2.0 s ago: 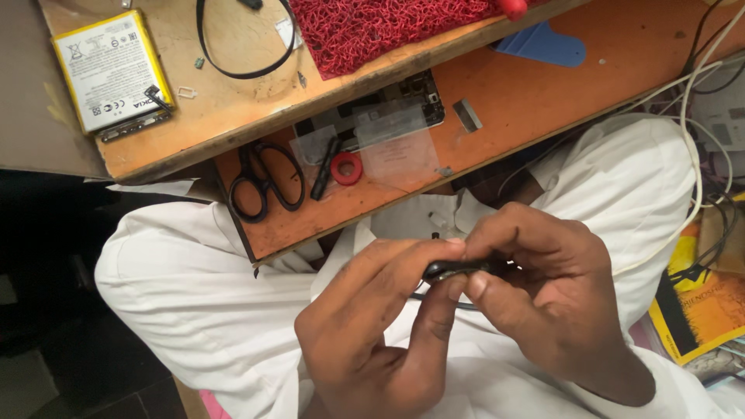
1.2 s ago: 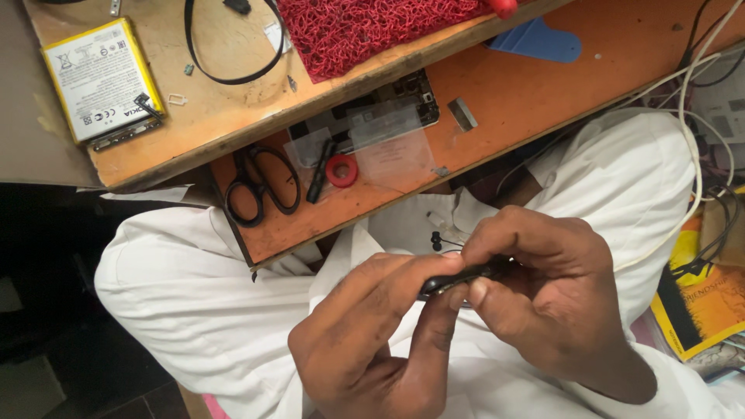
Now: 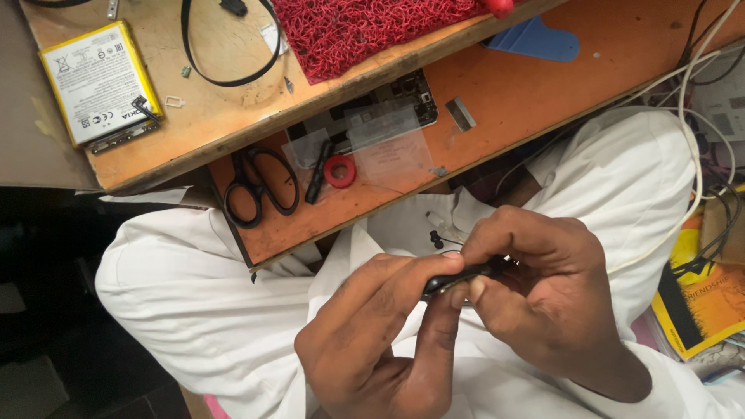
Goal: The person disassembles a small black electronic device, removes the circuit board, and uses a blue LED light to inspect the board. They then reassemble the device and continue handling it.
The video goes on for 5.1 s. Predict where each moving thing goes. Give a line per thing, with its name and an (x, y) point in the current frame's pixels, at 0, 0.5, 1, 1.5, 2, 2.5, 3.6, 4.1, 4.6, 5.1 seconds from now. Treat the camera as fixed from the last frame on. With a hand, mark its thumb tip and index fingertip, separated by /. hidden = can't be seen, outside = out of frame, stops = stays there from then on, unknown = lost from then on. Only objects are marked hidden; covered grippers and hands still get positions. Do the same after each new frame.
black neckband earphone device: (466, 275) (465, 273) (466, 272) (467, 270) (469, 269) (470, 269) (471, 269) (469, 265) (468, 263) (465, 254)
small green circuit board: hidden hidden hidden hidden hidden hidden (461, 276) (460, 272) (457, 270) (458, 261)
left hand: (462, 292)/(454, 252) (463, 285)/(454, 249) (463, 283)/(455, 247) (462, 283)/(455, 245) (462, 283)/(457, 246) (460, 287)/(456, 249) (449, 279)/(453, 249) (441, 273)/(447, 243) (438, 272)/(444, 240) (441, 268)/(417, 242)
right hand: (481, 288)/(468, 274) (479, 285)/(471, 272) (480, 284)/(470, 269) (480, 283)/(470, 269) (482, 281)/(468, 266) (480, 283)/(469, 268) (476, 281)/(475, 275) (473, 279)/(473, 274) (472, 278)/(470, 273) (493, 269)/(463, 251)

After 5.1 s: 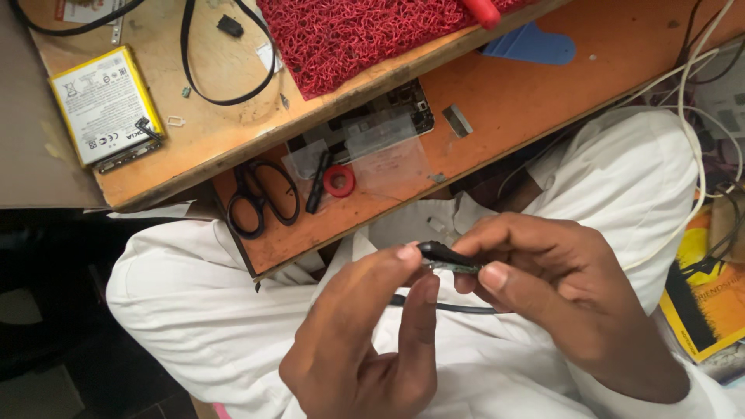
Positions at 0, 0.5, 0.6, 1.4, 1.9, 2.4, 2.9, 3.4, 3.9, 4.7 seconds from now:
black neckband earphone device: (459, 260) (460, 253) (460, 251) (466, 233) (453, 245) (448, 240) (461, 256) (452, 247) (449, 246) (462, 254)
small green circuit board: (452, 267) (450, 270) (448, 271) (471, 271) (460, 276) (460, 273) (468, 290) (468, 279) (473, 278) (482, 291)
left hand: (433, 275)/(407, 250) (440, 282)/(414, 275) (435, 283)/(412, 276) (453, 286)/(447, 274) (448, 287)/(446, 262) (444, 290)/(441, 265) (453, 308)/(451, 289) (451, 287)/(446, 266) (449, 282)/(442, 263) (470, 308)/(463, 293)
right hand: (489, 273)/(459, 256) (491, 270)/(463, 247) (491, 269)/(462, 245) (482, 287)/(472, 250) (476, 289)/(460, 269) (471, 296)/(459, 268) (478, 303)/(476, 283) (477, 303)/(475, 279) (487, 304)/(475, 274) (494, 305)/(490, 282)

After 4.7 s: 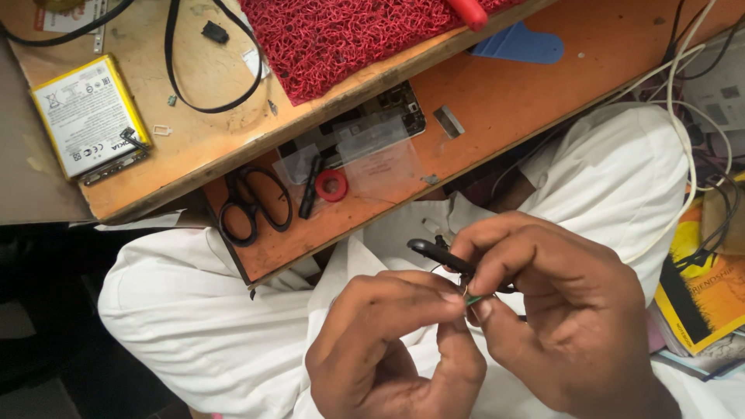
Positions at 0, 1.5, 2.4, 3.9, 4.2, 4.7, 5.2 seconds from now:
black neckband earphone device: (452, 262) (445, 263) (443, 261) (438, 254) (444, 249) (469, 258) (482, 266)
small green circuit board: (473, 299) (466, 292) (462, 292) (451, 290) (422, 275) (448, 291) (466, 315)
left hand: (460, 317)/(453, 303) (450, 305)/(441, 288) (453, 300)/(436, 285) (442, 294)/(420, 279) (439, 285)/(414, 255) (431, 292)/(414, 259) (446, 317)/(425, 277)
right hand: (485, 312)/(480, 290) (478, 306)/(473, 280) (471, 304)/(470, 281) (475, 315)/(466, 284) (492, 296)/(469, 276) (520, 301)/(513, 268) (538, 309)/(518, 266)

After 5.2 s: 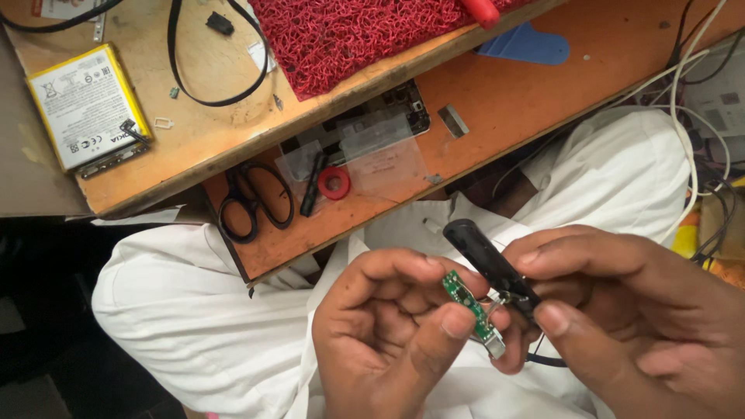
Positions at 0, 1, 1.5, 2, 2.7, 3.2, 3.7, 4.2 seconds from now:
black neckband earphone device: (491, 264) (501, 275) (499, 270) (498, 269) (489, 272) (470, 269) (471, 273) (475, 260)
left hand: (454, 315)/(433, 274) (486, 348)/(446, 312) (464, 326)/(435, 286) (475, 336)/(440, 298) (490, 334)/(450, 279) (484, 306)/(470, 284) (464, 306)/(454, 293) (485, 324)/(463, 284)
right hand: (548, 308)/(529, 264) (558, 321)/(537, 299) (562, 319)/(529, 303) (556, 316)/(528, 294) (548, 318)/(529, 252) (524, 311)/(513, 233) (533, 313)/(515, 248) (535, 301)/(518, 235)

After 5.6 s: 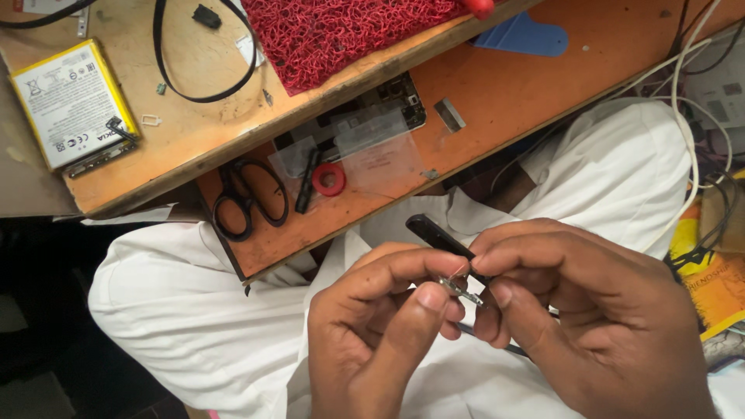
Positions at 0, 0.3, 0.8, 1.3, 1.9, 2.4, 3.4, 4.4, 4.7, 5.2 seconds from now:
black neckband earphone device: (453, 248) (451, 247) (456, 255) (458, 251) (453, 252) (459, 252) (468, 261) (456, 263) (455, 258) (463, 261)
small green circuit board: (461, 291) (458, 288) (449, 287) (464, 296) (453, 287) (457, 290) (463, 293) (475, 278) (475, 276) (485, 284)
left hand: (436, 289)/(457, 269) (448, 293)/(456, 265) (449, 294)/(451, 266) (456, 302)/(464, 277) (453, 294)/(456, 265) (457, 299)/(448, 259) (462, 307)/(416, 247) (473, 293)/(424, 250) (468, 283)/(412, 218) (478, 289)/(451, 240)
right hand: (501, 296)/(487, 268) (499, 298)/(483, 255) (506, 302)/(508, 263) (503, 297)/(497, 271) (501, 299)/(484, 259) (500, 302)/(491, 261) (492, 308)/(491, 279) (492, 302)/(492, 276) (492, 298)/(488, 281) (504, 297)/(500, 276)

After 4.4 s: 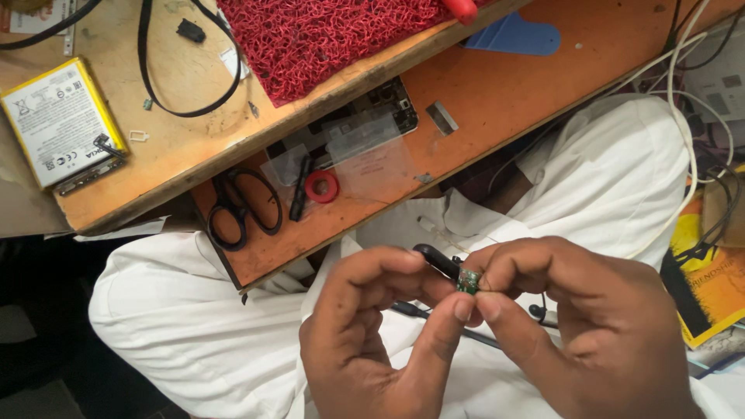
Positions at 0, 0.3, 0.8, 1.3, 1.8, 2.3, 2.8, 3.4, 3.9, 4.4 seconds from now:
black neckband earphone device: (449, 268) (448, 262) (455, 266) (462, 277) (475, 281) (492, 264) (503, 265) (508, 279) (503, 273) (490, 258)
small green circuit board: (468, 283) (468, 281) (478, 289) (486, 295) (499, 285) (509, 265) (522, 266) (514, 278) (509, 270) (496, 257)
left hand: (466, 298)/(416, 256) (460, 289)/(403, 225) (471, 294)/(443, 245) (472, 288)/(447, 264) (459, 279)/(454, 253) (478, 244)/(468, 227) (483, 238)/(493, 234) (483, 229)/(484, 249) (473, 225)/(473, 248) (456, 214)/(459, 240)
right hand: (486, 306)/(486, 280) (486, 303)/(482, 286) (497, 301)/(494, 280) (500, 311)/(494, 292) (517, 294)/(507, 286) (519, 265)/(519, 259) (529, 270)/(527, 265) (519, 290)/(519, 266) (525, 272)/(517, 241) (513, 306)/(523, 254)

